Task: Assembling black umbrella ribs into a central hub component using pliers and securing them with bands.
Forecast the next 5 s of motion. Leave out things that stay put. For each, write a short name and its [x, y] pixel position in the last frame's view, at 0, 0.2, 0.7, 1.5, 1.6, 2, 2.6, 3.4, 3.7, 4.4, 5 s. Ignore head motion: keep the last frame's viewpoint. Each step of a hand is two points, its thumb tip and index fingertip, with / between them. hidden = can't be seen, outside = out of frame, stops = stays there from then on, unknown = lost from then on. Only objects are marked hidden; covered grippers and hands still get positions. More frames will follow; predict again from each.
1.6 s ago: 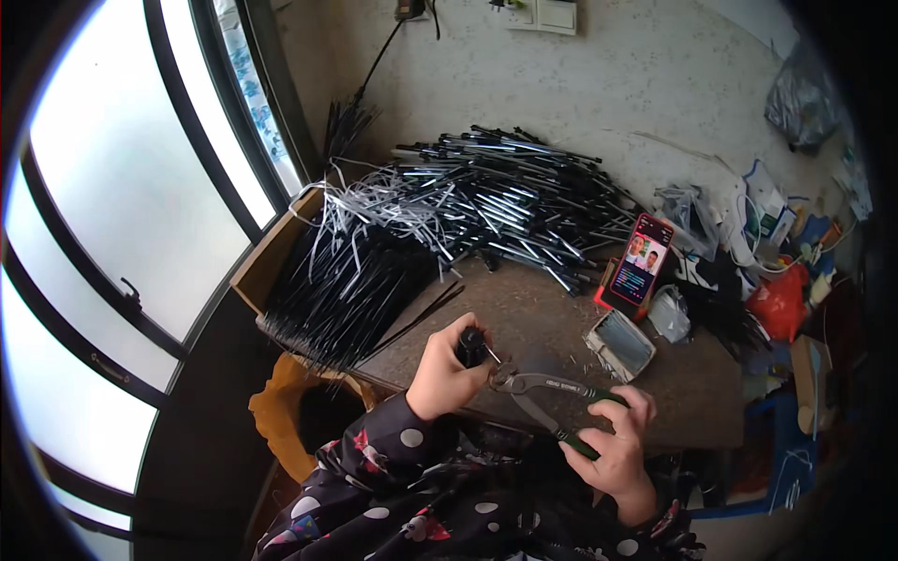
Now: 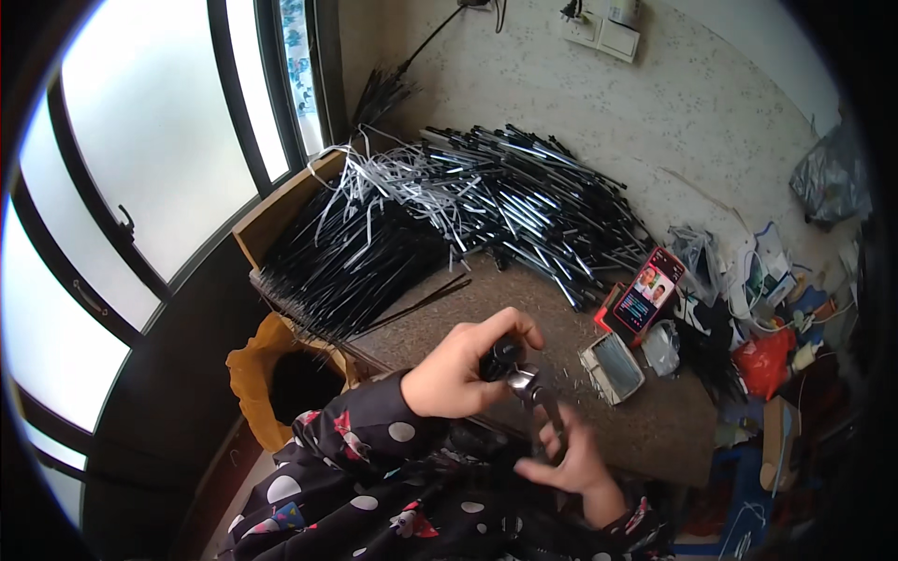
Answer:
black umbrella frame with shaft and hub: [498, 363] [491, 359] [492, 363] [493, 379] [491, 365] [492, 342] [471, 343] [543, 344] [659, 365] [568, 321] [582, 338]
green-handled pliers: [543, 410] [538, 423] [522, 428] [529, 428] [563, 403] [596, 410] [606, 413] stops
left hand: [504, 394]/[531, 351] [527, 399]/[529, 346] [550, 386]/[528, 353] [539, 406]/[529, 355] [538, 390]/[524, 336] [464, 318]/[441, 277] [426, 290]/[416, 276] [439, 306]/[451, 303] [543, 398]/[553, 330] [570, 313]/[567, 268] [590, 330]/[593, 287]
right hand: [531, 466]/[528, 440] [550, 437]/[561, 415] [495, 467]/[495, 456] [520, 463]/[532, 446] [554, 442]/[567, 424] [593, 438]/[614, 429] [646, 294]/[657, 268] [573, 362]/[562, 347] [605, 376]/[609, 372] [638, 350]/[653, 329] [589, 351]/[601, 337]

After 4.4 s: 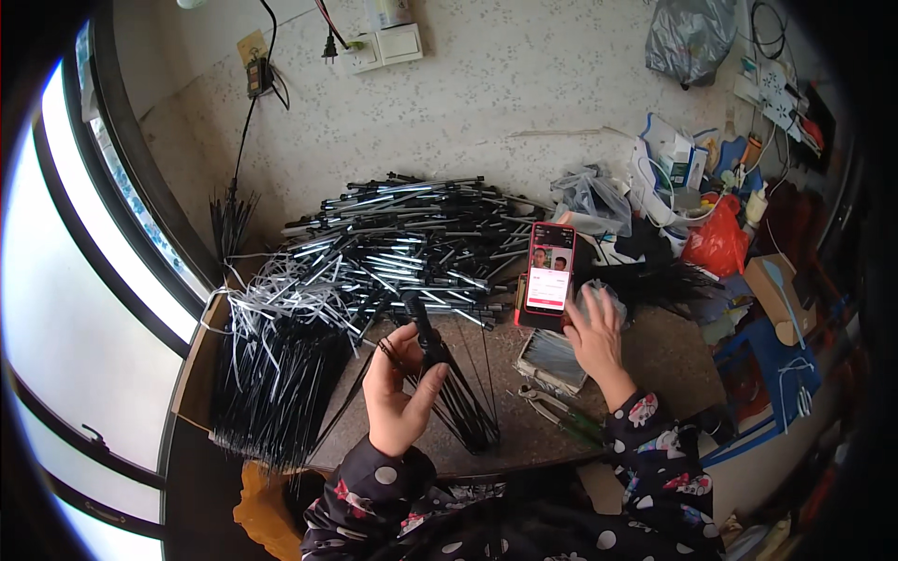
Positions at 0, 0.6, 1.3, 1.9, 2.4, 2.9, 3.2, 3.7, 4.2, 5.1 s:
black umbrella frame with shaft and hub: [446, 376] [475, 379] [449, 409] [465, 405] [500, 444] [489, 441] [486, 444] [448, 413] [470, 400] [442, 424]
short thin silver wire: hidden hidden [473, 385] [485, 418] [496, 448] [483, 450] [482, 452] [466, 414] [480, 401] [456, 434]
left hand: [445, 366]/[417, 328] [474, 372]/[453, 330] [441, 402]/[416, 386] [471, 424]/[453, 404] [487, 459]/[482, 450] [475, 455]/[470, 450] [480, 453]/[480, 421] [428, 418]/[443, 384] [457, 409]/[453, 372] [439, 439]/[437, 394]
right hand: [568, 329]/[571, 302] [497, 380]/[501, 362] [458, 403]/[463, 380] [474, 411]/[472, 391] [503, 452]/[506, 428] [491, 447]/[503, 428] [494, 445]/[492, 434] [571, 330]/[570, 305] [496, 414]/[496, 403] [460, 437]/[464, 426]

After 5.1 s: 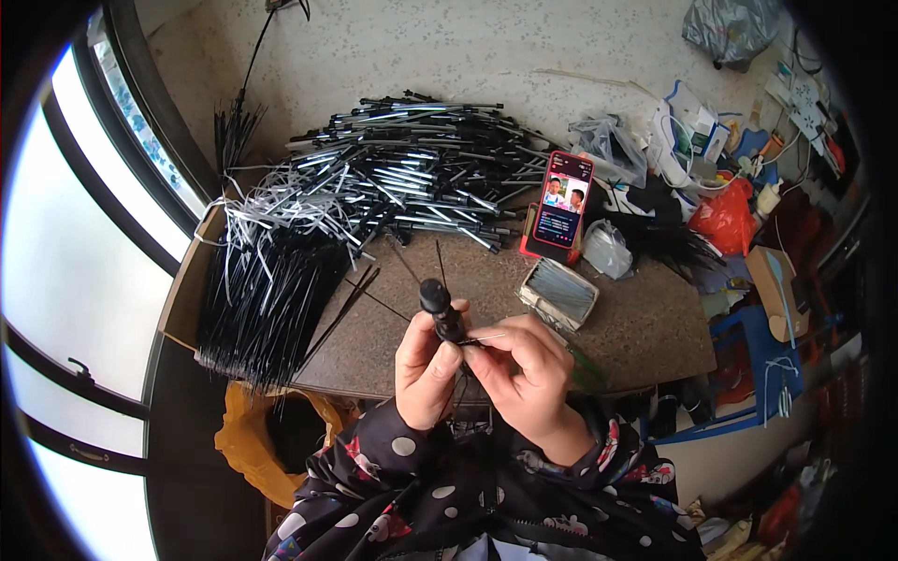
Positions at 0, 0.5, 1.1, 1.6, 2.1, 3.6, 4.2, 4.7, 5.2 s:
black umbrella frame with shaft and hub: [450, 330] [462, 337] [474, 351] [473, 306] [448, 304] [411, 321] [434, 302] [435, 317] [443, 329]
green-handled pliers: [582, 367] [582, 367] [535, 367] [495, 366] [527, 359] [468, 376] [472, 401] [467, 410] [490, 384]
short thin silver wire: [464, 342] [470, 343] [468, 376] [469, 342] hidden hidden hidden hidden hidden
left hand: [446, 346]/[446, 299] [469, 351]/[473, 310] [507, 382]/[510, 355] [474, 319]/[468, 265] [461, 346]/[449, 276] [444, 387]/[434, 310] [447, 391]/[435, 297] [469, 363]/[447, 324] [462, 354]/[441, 298]
right hand: [469, 345]/[476, 332] [480, 346]/[484, 334] [476, 350]/[486, 309] [523, 356]/[529, 323] [541, 406]/[548, 373] [508, 370]/[515, 342] [512, 392]/[511, 356] [469, 438]/[471, 431] [502, 401]/[514, 392]

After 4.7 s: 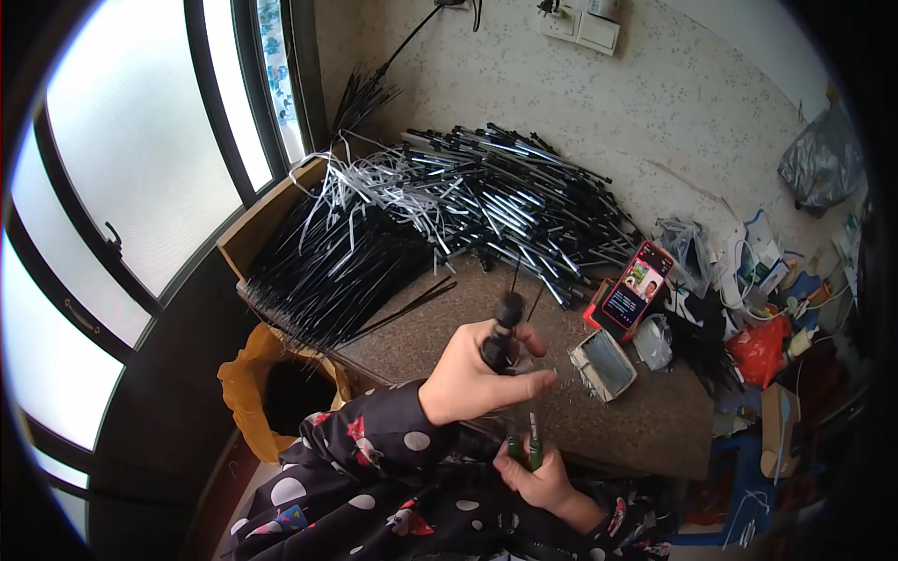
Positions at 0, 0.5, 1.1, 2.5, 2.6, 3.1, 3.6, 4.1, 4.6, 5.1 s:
black umbrella frame with shaft and hub: [498, 345] [502, 358] [482, 391] [668, 423] stops
green-handled pliers: [523, 431] [557, 414] [594, 399] [575, 403] stops
bundle of black umbrella ribs: hidden hidden hidden hidden hidden [385, 254] [445, 189] [618, 395] [590, 384] [591, 389]
left hand: [551, 389]/[541, 351] [550, 379]/[547, 329] [557, 423]/[544, 348] [361, 264]/[358, 265] [362, 261]/[360, 261] [365, 260]/[360, 252] [475, 222]/[472, 233] [504, 385]/[506, 347] [400, 301]/[399, 300] [523, 404]/[534, 383]
right hand: [495, 460]/[499, 455] [539, 437]/[550, 433] [579, 422]/[602, 411] [609, 409]/[625, 383] [590, 409]/[603, 385] [567, 421]/[572, 409] [591, 422]/[592, 410] [658, 423]/[652, 388] [576, 369]/[572, 369] [588, 379]/[591, 355]

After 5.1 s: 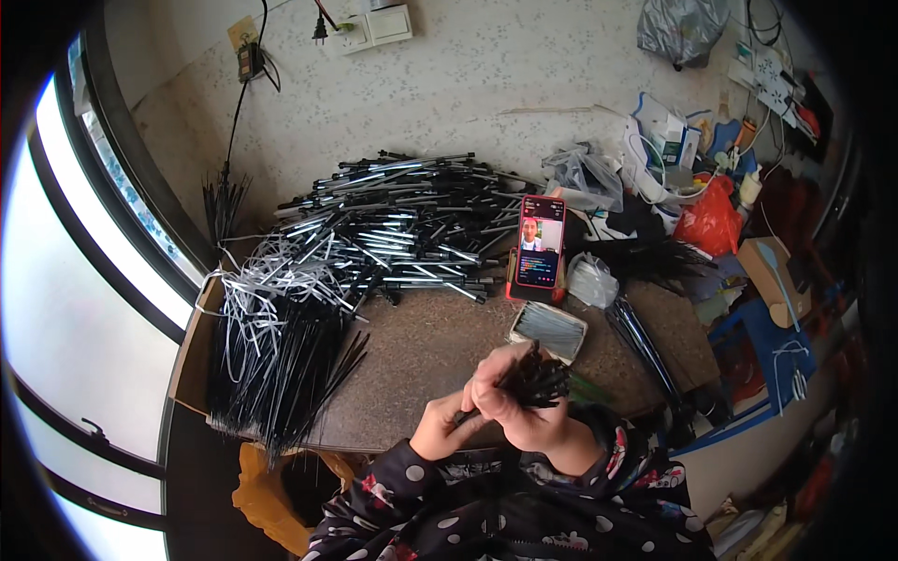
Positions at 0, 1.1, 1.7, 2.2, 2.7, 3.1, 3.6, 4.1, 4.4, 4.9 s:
bundle of black umbrella ribs: [522, 383] [481, 388] [448, 398] [407, 383] [432, 393] [445, 389] [482, 401] [470, 396] [464, 399] [471, 395]
single black umbrella rib: hidden hidden hidden hidden hidden hidden hidden [488, 350] [490, 366] [710, 357]
left hand: [477, 418]/[478, 393] [482, 487]/[486, 491] [420, 376]/[432, 362] [278, 282]/[291, 262] [378, 316]/[396, 315] [466, 404]/[477, 413] [511, 452]/[511, 433] [472, 394]/[478, 375] [465, 388]/[473, 368] [481, 385]/[485, 377]
right hand: [483, 396]/[476, 371] [509, 441]/[509, 454] [490, 476]/[493, 477] [529, 446]/[530, 446] [515, 440]/[513, 444] [518, 405]/[519, 359] [464, 360]/[464, 364] [488, 353]/[500, 338] [490, 405]/[497, 398] [710, 368]/[708, 358]

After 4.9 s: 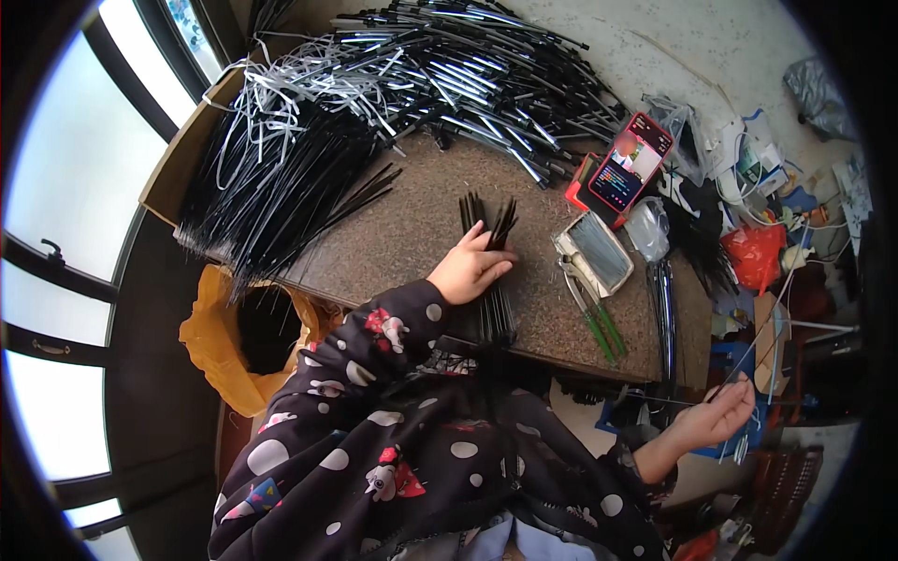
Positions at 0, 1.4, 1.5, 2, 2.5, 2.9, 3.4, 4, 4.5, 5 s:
bundle of black umbrella ribs: [490, 280] [495, 281] [495, 291] [489, 287] [493, 289] [489, 293] [492, 289] [489, 292] [489, 304] [492, 347]
left hand: [506, 275]/[512, 268] [508, 303]/[506, 298] [513, 305]/[512, 299] [537, 283]/[547, 281] [534, 278]/[546, 274] [532, 285]/[542, 279] [529, 292]/[541, 287] [525, 306]/[534, 302] [502, 373]/[531, 341] [468, 437]/[525, 407]
right hand: [733, 382]/[734, 372] [500, 290]/[493, 258] [492, 265]/[488, 230] [603, 262]/[606, 256] [561, 274]/[559, 263] [560, 275]/[555, 262] [555, 278]/[546, 264] [532, 279]/[525, 259] [488, 277]/[481, 247] [490, 296]/[485, 268]

